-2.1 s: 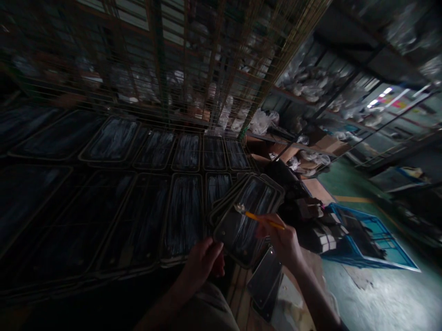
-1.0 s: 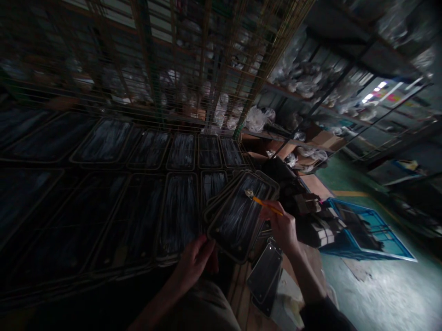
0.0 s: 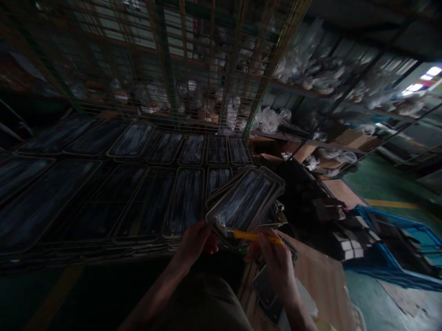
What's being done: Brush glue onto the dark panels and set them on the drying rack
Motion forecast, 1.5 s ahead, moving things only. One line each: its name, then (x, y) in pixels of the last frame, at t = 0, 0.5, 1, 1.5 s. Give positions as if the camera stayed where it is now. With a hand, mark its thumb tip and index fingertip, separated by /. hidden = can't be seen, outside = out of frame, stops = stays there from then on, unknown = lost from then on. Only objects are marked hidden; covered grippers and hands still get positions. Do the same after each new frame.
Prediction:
yellow-handled glue brush: (253, 237) (281, 194) (260, 189) (274, 224)
right hand: (260, 234)/(252, 233) (291, 195)/(284, 194) (272, 187)/(265, 188) (291, 222)/(282, 221)

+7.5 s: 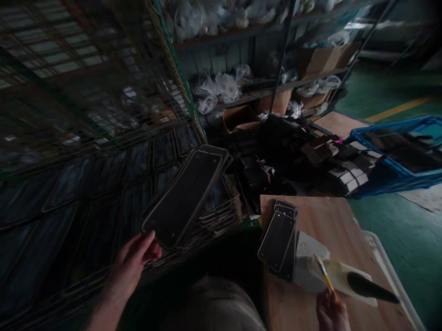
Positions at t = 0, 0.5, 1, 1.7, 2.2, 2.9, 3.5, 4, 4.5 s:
yellow-handled glue brush: (327, 280) (272, 234) (190, 166) (155, 225) (155, 207) (164, 178) (177, 180) (176, 182) (177, 192)
dark rounded panel: (184, 197) (146, 203) (119, 208) (106, 208) (108, 208) (119, 204) (116, 203) (122, 202) (118, 201)
left hand: (157, 235)/(153, 245) (142, 232)/(145, 245) (138, 233)/(145, 250) (131, 236)/(138, 250) (131, 234)/(139, 249) (137, 232)/(142, 245) (133, 232)/(142, 245) (133, 232)/(149, 238) (133, 233)/(147, 240)

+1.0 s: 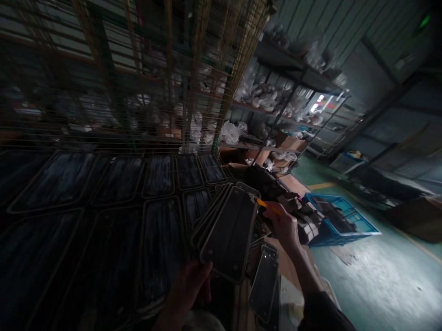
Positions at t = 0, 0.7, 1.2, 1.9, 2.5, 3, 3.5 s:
yellow-handled glue brush: (266, 205) (253, 252) (244, 235) (240, 209) (249, 213) (251, 215) (252, 223)
left hand: (212, 260)/(210, 281) (209, 262)/(207, 280) (209, 261)/(207, 279) (209, 259)/(206, 276) (207, 258)/(207, 275) (208, 259)/(208, 267) (212, 259)/(212, 269)
right hand: (270, 209)/(266, 204) (262, 261)/(255, 252) (257, 229)/(252, 230) (245, 212)/(240, 209) (260, 212)/(257, 212) (259, 215)/(254, 212) (261, 229)/(256, 224)

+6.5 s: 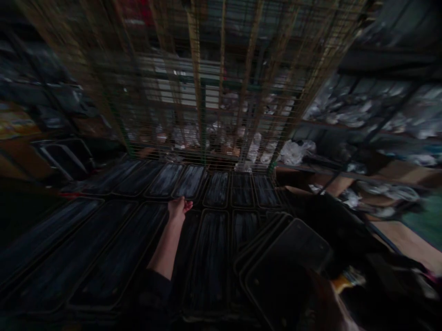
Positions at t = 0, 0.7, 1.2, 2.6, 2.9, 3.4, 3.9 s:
yellow-handled glue brush: (342, 283) (340, 284) (342, 267) (293, 324) (322, 263) (300, 279) (286, 274)
dark rounded panel: (287, 271) (280, 270) (279, 271) stops
left hand: (185, 190)/(186, 191) (251, 279)/(242, 283) (248, 278)/(239, 291) (244, 277)/(239, 288) stops
right hand: (313, 284)/(313, 275) (310, 288)/(304, 266) (351, 300)/(336, 274) (320, 326)/(306, 321) (336, 269)/(330, 265) (313, 285)/(303, 275) (295, 288)/(287, 277)

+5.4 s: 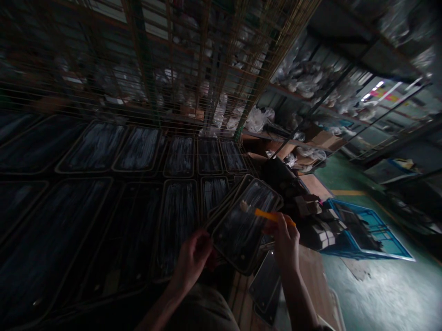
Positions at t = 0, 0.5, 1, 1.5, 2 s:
yellow-handled glue brush: (265, 215) (277, 223) (288, 249) (291, 223) (305, 216)
dark rounded panel: (247, 224) (245, 224) (246, 224) (253, 229) (264, 220)
left hand: (215, 238)/(211, 244) (215, 238)/(210, 244) (217, 240)/(210, 245) (226, 239)/(217, 241) (238, 228)/(233, 224)
right hand: (279, 216)/(272, 218) (294, 228)/(286, 227) (313, 260)/(302, 253) (300, 232)/(293, 223) (293, 225)/(289, 213)

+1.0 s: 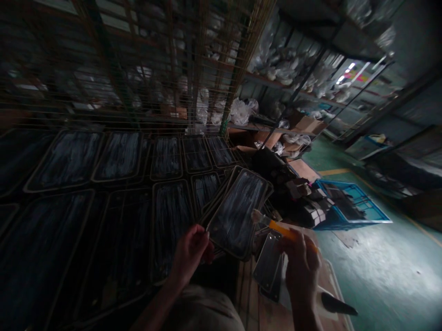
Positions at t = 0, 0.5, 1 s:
yellow-handled glue brush: (280, 229) (281, 205) (293, 197)
dark rounded panel: (239, 213) (246, 216) (254, 206)
left hand: (211, 232)/(207, 238) (220, 230)/(213, 234) (229, 217)/(224, 215)
right hand: (301, 235)/(292, 230) (289, 212)/(283, 205) (283, 207)/(279, 197)

